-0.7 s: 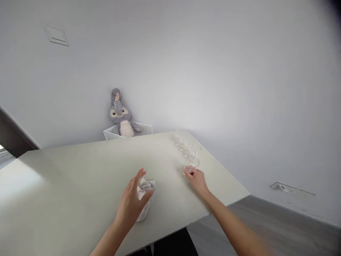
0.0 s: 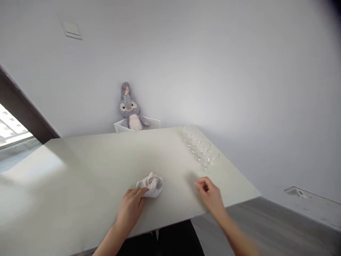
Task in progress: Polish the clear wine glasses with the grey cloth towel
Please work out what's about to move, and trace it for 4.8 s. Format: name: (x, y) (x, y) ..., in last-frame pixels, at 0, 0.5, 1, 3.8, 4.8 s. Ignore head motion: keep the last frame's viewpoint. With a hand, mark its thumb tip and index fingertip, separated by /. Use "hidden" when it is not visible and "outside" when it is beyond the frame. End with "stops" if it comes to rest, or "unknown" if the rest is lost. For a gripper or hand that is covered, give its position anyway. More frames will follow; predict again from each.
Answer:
grey cloth towel: (151, 186) (162, 178) (159, 189) stops
clear wine glass: hidden hidden hidden (195, 144) (116, 156)
left hand: (144, 196)/(150, 191) (145, 185)/(153, 183) (138, 215)/(141, 207) (109, 162)/(102, 157) (107, 161)/(108, 160)
right hand: (195, 184)/(197, 184) (181, 176)/(178, 177) (215, 170)/(218, 161) (193, 148)/(193, 147) (172, 149)/(172, 146)

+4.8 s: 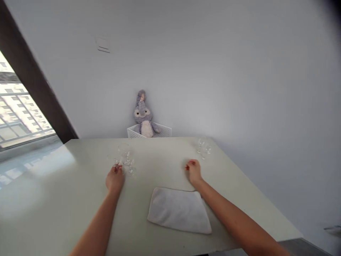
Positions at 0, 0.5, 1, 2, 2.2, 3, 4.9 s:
grey cloth towel: (178, 210) (178, 210) (178, 210) (178, 210) (178, 210) (178, 210) (208, 150)
clear wine glass: (201, 149) (192, 149) (142, 149) (131, 153) stops
clear wine glass: hidden (200, 144) (200, 144) (200, 144) (200, 144) (145, 164) (121, 169)
right hand: (187, 162)/(186, 158) (188, 156)/(189, 155) (141, 157)/(140, 158) (165, 156)/(164, 153) (191, 155)/(193, 151) (145, 173)/(142, 172) (203, 154)/(204, 150)

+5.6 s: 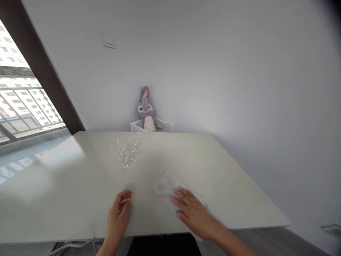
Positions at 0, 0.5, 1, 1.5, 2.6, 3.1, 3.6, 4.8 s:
grey cloth towel: (173, 192) (199, 163) (174, 170) (162, 171) (164, 174) (163, 174) (176, 170) (169, 160)
clear wine glass: (125, 159) (125, 159) (126, 155) (155, 159) (159, 166) (159, 163) (169, 166) (168, 162)
left hand: (130, 197)/(129, 192) (117, 163)/(121, 165) (123, 158)/(127, 159) (157, 157)/(156, 153) (158, 160)/(164, 159) (157, 159)/(162, 158) (164, 169)/(165, 164) (160, 170)/(165, 164)
right hand: (181, 214)/(174, 198) (194, 171)/(194, 164) (173, 161)/(169, 165) (165, 163)/(161, 158) (161, 173)/(160, 172) (160, 173)/(161, 174) (177, 170)/(174, 171) (169, 157)/(171, 153)

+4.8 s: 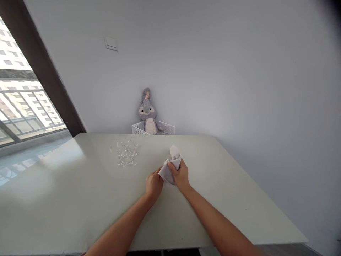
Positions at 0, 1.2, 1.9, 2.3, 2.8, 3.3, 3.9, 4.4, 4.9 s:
grey cloth towel: (171, 166) (167, 191) (159, 192) (165, 193) (165, 193) (165, 193) (165, 191) (168, 173) (174, 175)
clear wine glass: (169, 168) (159, 166) (160, 168) (161, 169) (208, 142) stops
clear wine glass: hidden hidden hidden hidden hidden (131, 153) (133, 152) (157, 161) (165, 164)
left hand: (161, 176)/(166, 169) (152, 164)/(161, 161) unknown
right hand: (171, 163)/(173, 158) (164, 184)/(159, 185) (159, 193)/(162, 183) (163, 168)/(164, 169) (206, 146)/(205, 150) (202, 150)/(202, 151) (166, 176)/(167, 177) (170, 171)/(169, 158) (174, 170)/(169, 167)

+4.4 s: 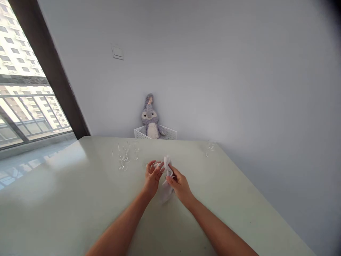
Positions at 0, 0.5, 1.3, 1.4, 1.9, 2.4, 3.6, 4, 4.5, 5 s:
grey cloth towel: (167, 179) (173, 181) (169, 180) (170, 182) (169, 181) (175, 180) (167, 172) (170, 178) (166, 186) (168, 191)
clear wine glass: (158, 166) (166, 169) (165, 172) (165, 172) (165, 172) (173, 175) (168, 166) (164, 169) (155, 164) (172, 176)
left hand: (159, 166)/(156, 162) (169, 177)/(168, 166) (166, 173)/(169, 167) (167, 175)/(168, 165) (166, 172)/(169, 166) (165, 176)/(171, 168) (167, 175)/(166, 164) (169, 172)/(165, 163) (163, 168)/(155, 160) (177, 182)/(169, 164)
right hand: (169, 177)/(169, 164) (174, 176)/(170, 172) (170, 182)/(167, 179) (172, 180)/(168, 177) (170, 183)/(166, 179) (177, 177)/(173, 175) (174, 166)/(168, 164) (167, 175)/(169, 176) (166, 199)/(161, 187) (171, 174)/(171, 175)

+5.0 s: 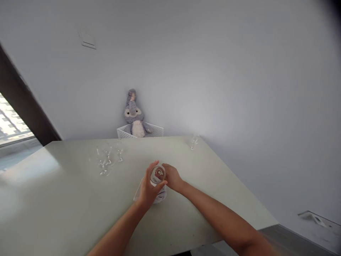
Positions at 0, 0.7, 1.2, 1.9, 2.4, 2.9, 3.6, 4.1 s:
grey cloth towel: (158, 193) (158, 193) (158, 193) (171, 170) (155, 179) (158, 185) (155, 184) (156, 183)
clear wine glass: (120, 154) (120, 154) (120, 154) (134, 151) (148, 169) (152, 171) (152, 174) (151, 175)
clear wine glass: (158, 175) (199, 147) stops
left hand: (164, 179)/(155, 163) (148, 172)/(146, 167) (123, 155)/(113, 158) (129, 152)/(128, 151) (152, 170)/(151, 162) (156, 174)/(157, 164) (154, 171)/(157, 170) (151, 168)/(156, 167)
right hand: (158, 172)/(158, 173) (196, 151)/(197, 152) (182, 167)/(182, 168) (178, 157)/(176, 163) (158, 179)/(151, 176) (162, 174)/(158, 179) (153, 185)/(153, 183) (155, 186)/(154, 185)

